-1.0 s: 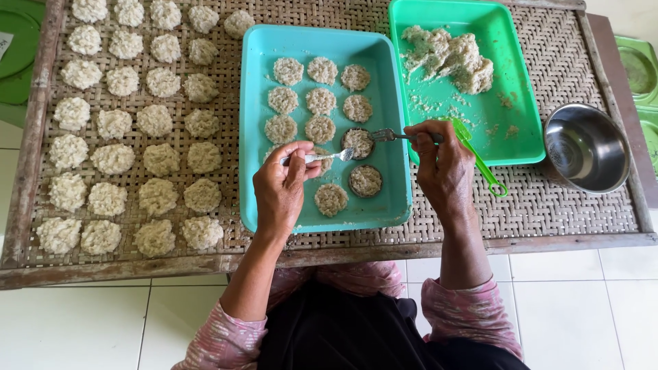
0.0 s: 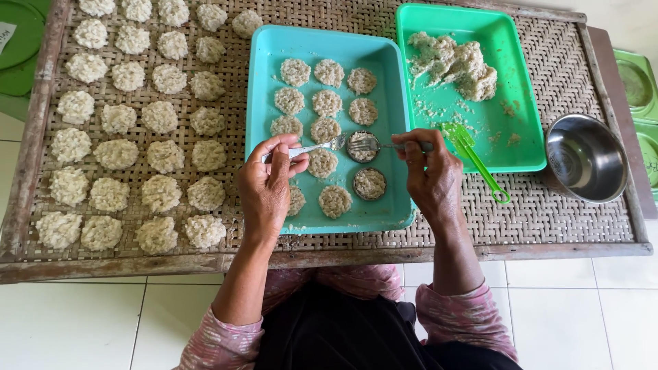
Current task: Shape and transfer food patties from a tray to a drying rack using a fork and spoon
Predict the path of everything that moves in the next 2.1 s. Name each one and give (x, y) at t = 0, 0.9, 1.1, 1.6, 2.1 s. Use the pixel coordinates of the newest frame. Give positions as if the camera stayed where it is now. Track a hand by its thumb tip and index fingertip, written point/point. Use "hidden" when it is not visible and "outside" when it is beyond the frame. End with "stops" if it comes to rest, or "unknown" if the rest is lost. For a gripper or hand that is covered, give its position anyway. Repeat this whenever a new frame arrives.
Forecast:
small metal spoon: (308, 149) (325, 155) (326, 161) (328, 186) (329, 183)
metal fork: (390, 146) (415, 144) (411, 154) (413, 172) (410, 170)
left hand: (282, 147)/(295, 136) (302, 152)/(313, 142) (306, 155)/(317, 145) (309, 178)/(322, 172) (309, 175)/(322, 169)
right hand: (412, 140)/(402, 140) (441, 143)/(432, 141) (434, 153)/(425, 151) (450, 161)/(437, 164) (441, 159)/(431, 162)

